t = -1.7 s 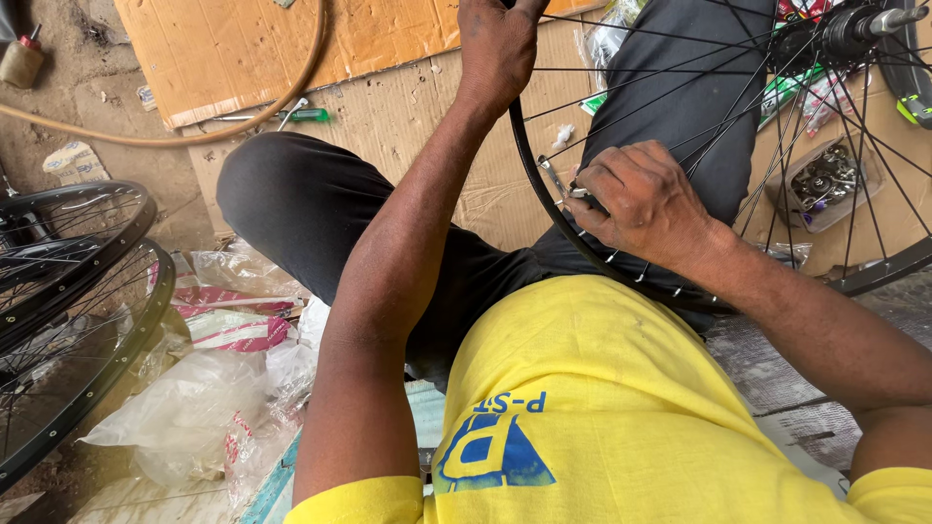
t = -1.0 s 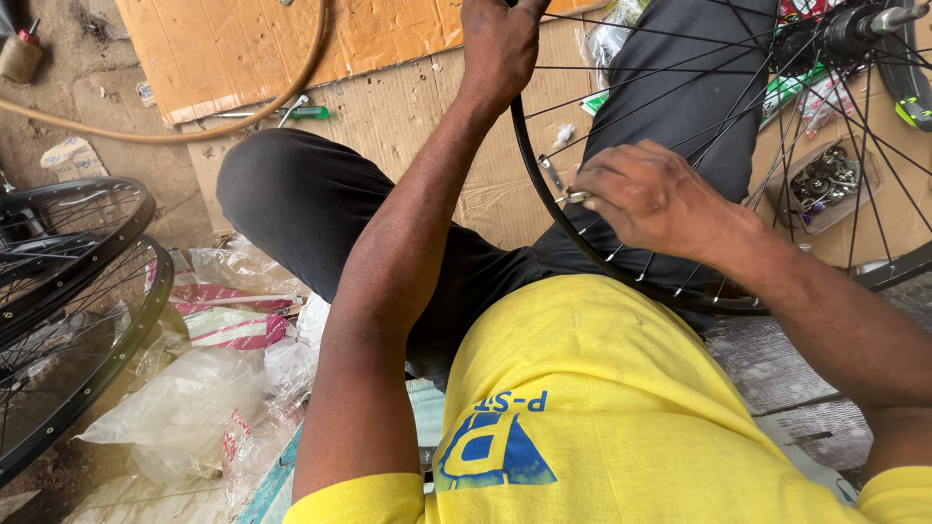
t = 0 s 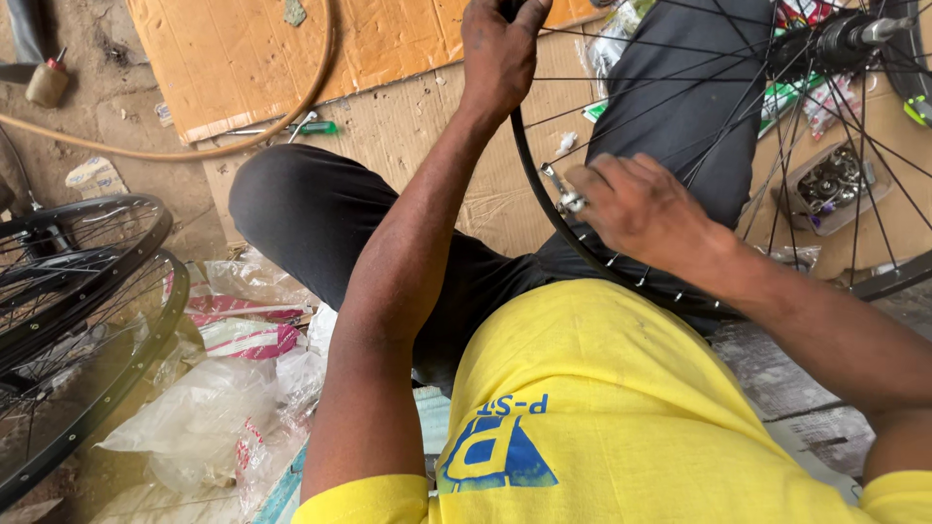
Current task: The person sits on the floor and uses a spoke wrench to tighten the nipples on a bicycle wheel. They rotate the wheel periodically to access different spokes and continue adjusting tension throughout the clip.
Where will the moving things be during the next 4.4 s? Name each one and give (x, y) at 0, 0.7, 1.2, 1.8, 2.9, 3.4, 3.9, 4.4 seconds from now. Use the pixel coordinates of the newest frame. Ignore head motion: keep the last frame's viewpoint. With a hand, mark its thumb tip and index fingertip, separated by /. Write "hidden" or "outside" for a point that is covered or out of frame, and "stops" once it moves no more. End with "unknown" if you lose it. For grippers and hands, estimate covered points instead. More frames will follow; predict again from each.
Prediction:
black spoked bicycle wheel: (808, 49) (806, 44) (805, 43) (803, 42) (812, 35) (775, 66) (737, 70) (740, 67)
ring-shaped metal spoke wrench: (572, 202) (594, 200) (582, 207) (589, 182) (544, 215) (559, 232) (565, 233) (571, 211)
left hand: outside/(531, 15) (530, 26)/(511, 7) (523, 8)/(525, 30) (526, 0)/(520, 38) outside (514, 32)/(497, 22) (503, 34)/(494, 28) unknown
right hand: (573, 213)/(564, 178) (595, 224)/(613, 209) (577, 215)/(596, 199) (593, 189)/(595, 178) (556, 238)/(526, 191) (558, 247)/(559, 206) (573, 250)/(565, 229) (574, 219)/(573, 203)

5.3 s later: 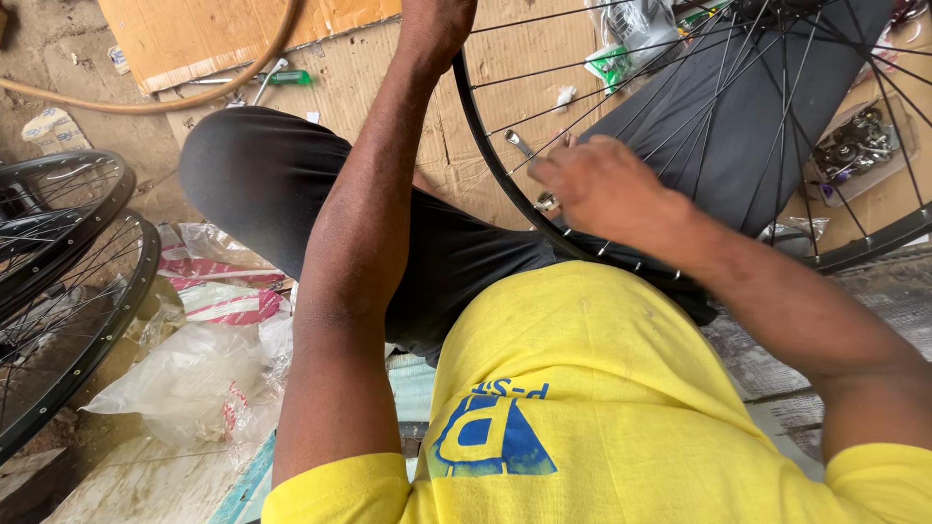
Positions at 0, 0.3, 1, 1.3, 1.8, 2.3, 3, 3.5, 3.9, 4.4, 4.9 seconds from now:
black spoked bicycle wheel: (772, 12) (772, 4) outside outside outside outside outside stops
ring-shaped metal spoke wrench: (548, 204) (549, 190) (544, 200) (565, 141) (532, 195) (531, 201) (538, 197) (534, 197) (541, 198) (548, 176) (543, 184)
right hand: (562, 182)/(541, 167) (551, 205)/(546, 181) (557, 228)/(538, 197) (574, 157)/(565, 146) (530, 209)/(520, 179) (548, 210)/(531, 173) (530, 211)/(528, 168) (546, 215)/(548, 178) (540, 209)/(527, 181) (551, 195)/(546, 182) (530, 205)/(547, 176)

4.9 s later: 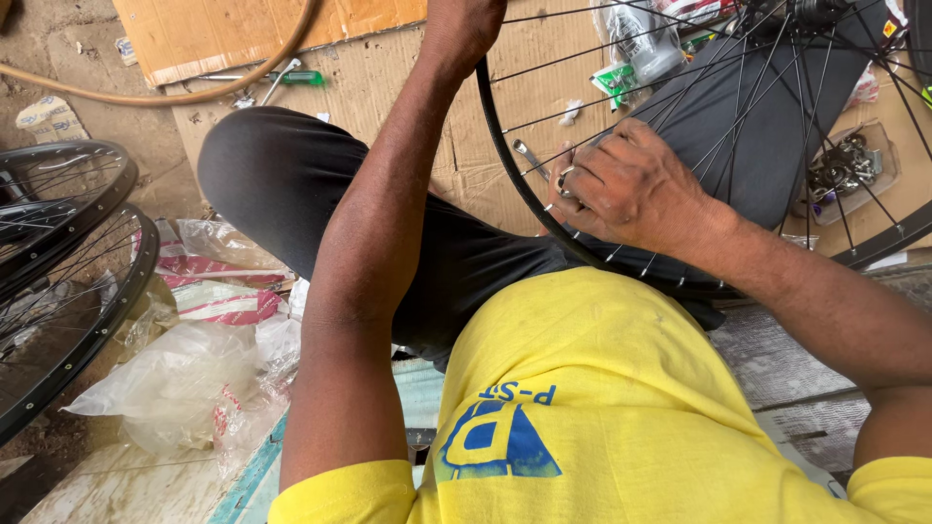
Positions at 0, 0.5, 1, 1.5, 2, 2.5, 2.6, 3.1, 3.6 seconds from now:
ring-shaped metal spoke wrench: (568, 183) (557, 187) (555, 199) (566, 204) (563, 200) (545, 191) (548, 202) (558, 201) (552, 211)
right hand: (554, 205)/(572, 176) (560, 189)/(574, 175) (562, 219)/(548, 200) (579, 207)/(557, 186) (572, 208)/(556, 189) (553, 197)/(546, 174) (544, 213)/(540, 188) (575, 204)/(556, 190) (573, 203)/(564, 194)

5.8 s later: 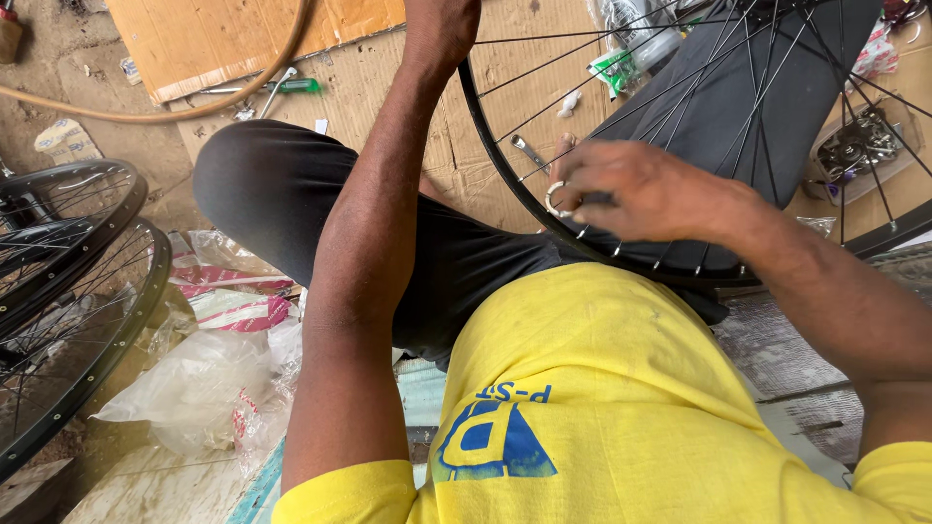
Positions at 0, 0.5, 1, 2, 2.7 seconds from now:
right hand: (572, 216)/(562, 194) (586, 217)/(553, 174) (579, 221)/(559, 189) (578, 189)/(564, 166) (578, 181)/(560, 162)

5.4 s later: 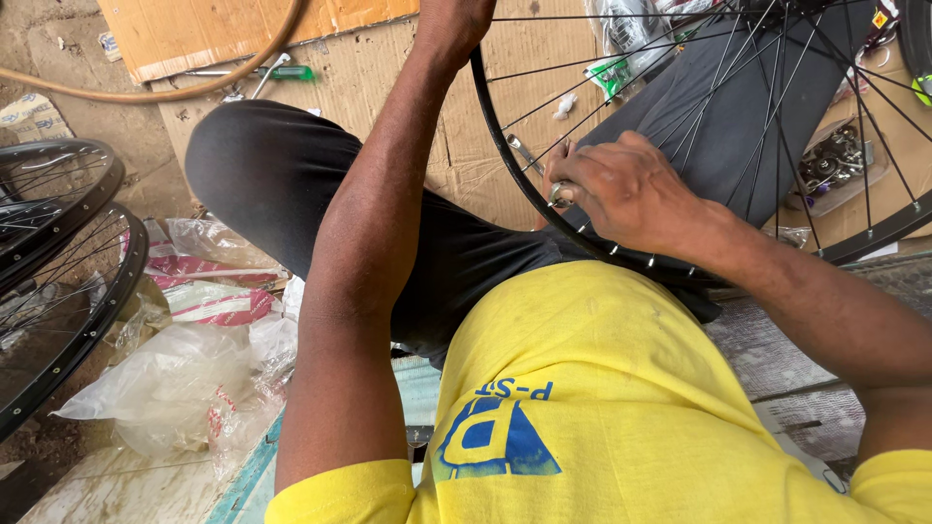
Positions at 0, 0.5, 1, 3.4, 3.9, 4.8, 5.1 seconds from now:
black spoked bicycle wheel: (772, 7) (770, 10) (772, 7) hidden (776, 6) (761, 30) (764, 23)
ring-shaped metal spoke wrench: (559, 194) (566, 198) (565, 193) (566, 197) (534, 162) (553, 196) (549, 193)
right hand: (569, 202)/(559, 181) (584, 207)/(557, 173) (582, 201)/(561, 182) (577, 206)/(556, 172) (549, 159)/(534, 146) (572, 199)/(560, 172) (568, 199)/(563, 160)

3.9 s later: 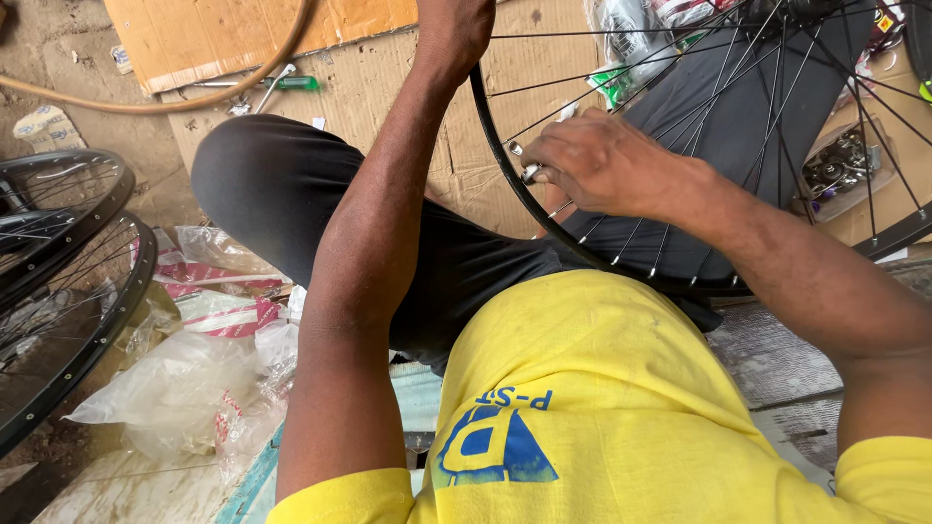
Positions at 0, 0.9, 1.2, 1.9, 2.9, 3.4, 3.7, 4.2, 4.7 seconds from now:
black spoked bicycle wheel: (775, 15) (760, 38) (764, 32) (777, 20) (781, 10) stops
ring-shaped metal spoke wrench: (533, 173) (552, 206) (548, 203) (557, 204) (560, 148) (542, 188) (550, 193) stops
right hand: (548, 171)/(533, 158) (572, 209)/(559, 183) (568, 209)/(563, 171) (570, 201)/(557, 169) (562, 170)/(560, 154) (544, 197)/(535, 168) (559, 215)/(550, 182) (549, 212)/(543, 183) (560, 214)/(557, 175)

